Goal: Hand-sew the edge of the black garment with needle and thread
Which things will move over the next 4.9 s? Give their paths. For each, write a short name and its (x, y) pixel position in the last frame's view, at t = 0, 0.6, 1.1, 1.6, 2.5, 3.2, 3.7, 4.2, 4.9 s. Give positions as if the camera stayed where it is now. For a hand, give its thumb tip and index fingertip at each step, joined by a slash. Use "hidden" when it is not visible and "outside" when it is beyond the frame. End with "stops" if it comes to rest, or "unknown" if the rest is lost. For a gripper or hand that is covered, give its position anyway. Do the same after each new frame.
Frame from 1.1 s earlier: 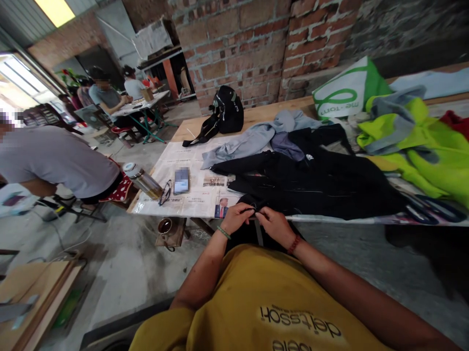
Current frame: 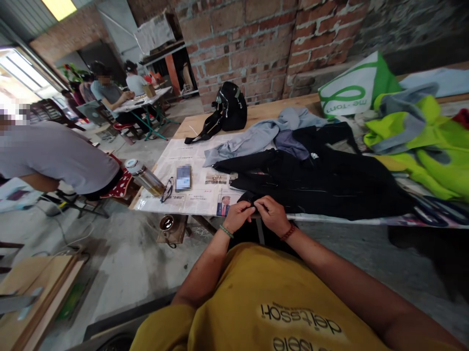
sewing needle with thread: (253, 204) (251, 203) (256, 198) (271, 200) (275, 200) (261, 200) (266, 184) (269, 176) (270, 173)
left hand: (255, 208)/(253, 212) (253, 208)/(251, 214) (252, 207)/(254, 213) (256, 202)/(257, 199) (248, 197)/(245, 192) (256, 204)/(257, 204) (256, 204)/(256, 209) (255, 200)/(252, 205) (252, 202)/(251, 203)
right hand: (257, 203)/(253, 206) (254, 205)/(250, 206) (258, 196)/(257, 197) (274, 199)/(276, 200) (278, 196)/(279, 199) (263, 198)/(263, 201) (268, 179)/(269, 182) (272, 168)/(269, 169) (275, 175)/(269, 173)

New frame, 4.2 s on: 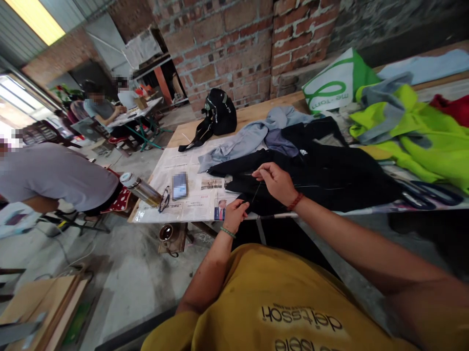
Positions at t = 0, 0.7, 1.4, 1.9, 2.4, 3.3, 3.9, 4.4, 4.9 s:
sewing needle with thread: (259, 177) (259, 174) (250, 212) (250, 211) (251, 211) (253, 209) (252, 191) (248, 205) (250, 203)
left hand: (249, 202)/(247, 207) (246, 204)/(246, 204) (247, 207)/(245, 205) (248, 209)/(246, 207) (249, 212)/(250, 210) (251, 212)/(254, 210) (247, 210)/(248, 207) stops
right hand: (260, 169)/(258, 170) (264, 175)/(259, 175) (254, 214)/(250, 217) (253, 213)/(251, 218) (254, 213)/(253, 218) (255, 210)/(254, 209) (255, 189)/(251, 192) (250, 204)/(249, 207) (253, 198)/(252, 201)

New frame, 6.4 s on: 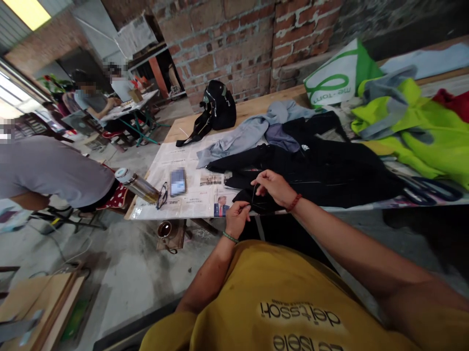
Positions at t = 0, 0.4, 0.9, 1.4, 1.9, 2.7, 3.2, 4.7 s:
black garment with thin white piping: (306, 175) (310, 175) (312, 173) stops
sewing needle with thread: (254, 185) (261, 172) (263, 171) (283, 183) (284, 184) (283, 185) (276, 184) (285, 183)
left hand: (250, 206)/(249, 205) (250, 204)/(248, 203) (250, 204)/(248, 203) (250, 205)/(250, 203) (244, 212)/(245, 210) (238, 210)/(236, 208) (232, 210)/(232, 209) (251, 216)/(251, 218)
right hand: (257, 177)/(260, 178) (265, 161)/(264, 163) (267, 166)/(263, 166) (284, 177)/(283, 179) (286, 178)/(286, 181) (284, 178)/(283, 182) (275, 179)/(276, 182) (286, 173)/(286, 175)

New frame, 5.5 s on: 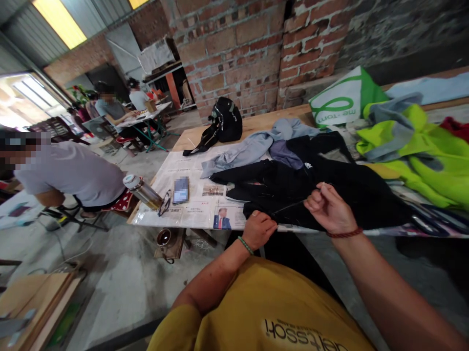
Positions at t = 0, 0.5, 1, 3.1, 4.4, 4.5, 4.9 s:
black garment with thin white piping: (311, 189) (311, 192) (308, 195) (320, 197) (308, 199) (308, 199) (313, 197)
sewing needle with thread: (312, 194) (325, 206) (312, 211) (317, 210) hidden hidden (308, 226)
left hand: (277, 226)/(276, 228) (256, 214)/(262, 206) (248, 190)/(254, 184) (244, 225)/(249, 219) (294, 257)/(297, 256) (293, 241)/(294, 243) (294, 219)/(298, 210)
right hand: (321, 187)/(319, 189) (329, 205)/(328, 206) (313, 210)/(310, 213) (320, 209)/(315, 212) unknown

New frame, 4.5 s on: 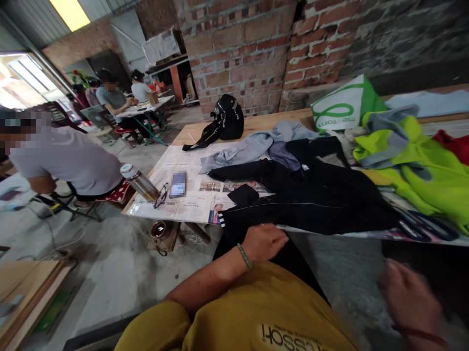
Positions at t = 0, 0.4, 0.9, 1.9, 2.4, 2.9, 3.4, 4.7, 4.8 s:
sewing needle with thread: hidden (300, 225) (285, 221) (277, 220) (277, 227) (277, 225) hidden (280, 226) (279, 225)
left hand: (285, 238)/(286, 240) (288, 218)/(292, 209) (278, 216)/(281, 216) (272, 215)/(274, 217) (272, 216)/(274, 217) (272, 215)/(273, 216) (276, 221)/(278, 222) stops
right hand: (395, 267)/(387, 268) (302, 231)/(296, 229) (287, 227)/(283, 226) (280, 227)/(276, 227) stops

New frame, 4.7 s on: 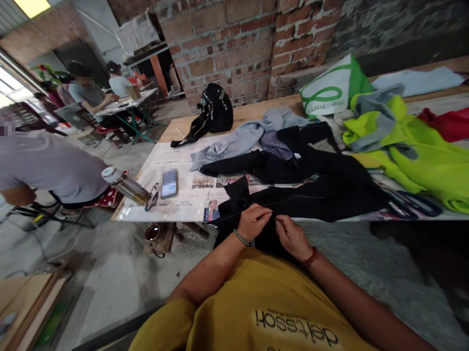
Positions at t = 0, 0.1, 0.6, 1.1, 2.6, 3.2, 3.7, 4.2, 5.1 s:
sewing needle with thread: (275, 217) (274, 216) (274, 214) (293, 199) (281, 191) (292, 164) (315, 143) (273, 196) (268, 206)
right hand: (277, 223)/(273, 221) (276, 221)/(272, 220) (275, 216)/(273, 217) (294, 206)/(292, 203) (281, 187)/(283, 189) (297, 169)/(288, 170) (318, 140)/(312, 138) (283, 195)/(273, 195) (279, 211)/(269, 213)

